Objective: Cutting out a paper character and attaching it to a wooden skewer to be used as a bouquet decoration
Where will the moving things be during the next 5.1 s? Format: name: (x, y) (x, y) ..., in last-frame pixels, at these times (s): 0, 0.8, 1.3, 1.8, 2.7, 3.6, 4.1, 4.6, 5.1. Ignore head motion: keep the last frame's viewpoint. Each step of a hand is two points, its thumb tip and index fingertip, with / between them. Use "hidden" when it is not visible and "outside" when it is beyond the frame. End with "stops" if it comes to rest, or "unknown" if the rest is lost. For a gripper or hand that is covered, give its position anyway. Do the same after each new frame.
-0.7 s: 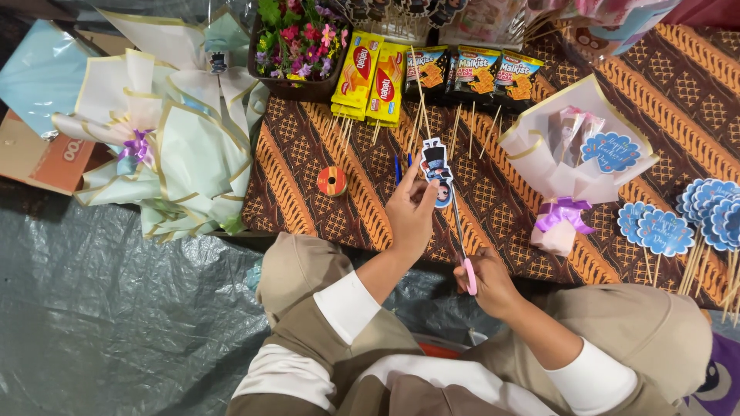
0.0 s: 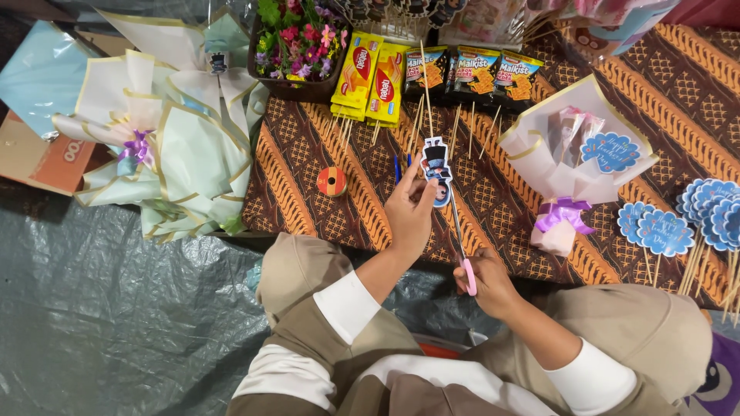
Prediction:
paper character on a wooden skewer: (436, 165) (436, 167) (438, 168) (441, 170) (466, 185) stops
pink-handled scissors: (462, 247) (515, 260) (489, 247) (500, 238) (480, 253) stops
left hand: (435, 182)/(421, 155) (442, 185)/(423, 164) (443, 188)/(422, 160) (446, 189)/(424, 159) (461, 205)/(453, 173) stops
right hand: (454, 272)/(467, 293) (463, 253)/(473, 244) (460, 268)/(475, 271) (477, 254)/(469, 278) (460, 265)/(465, 288) stops

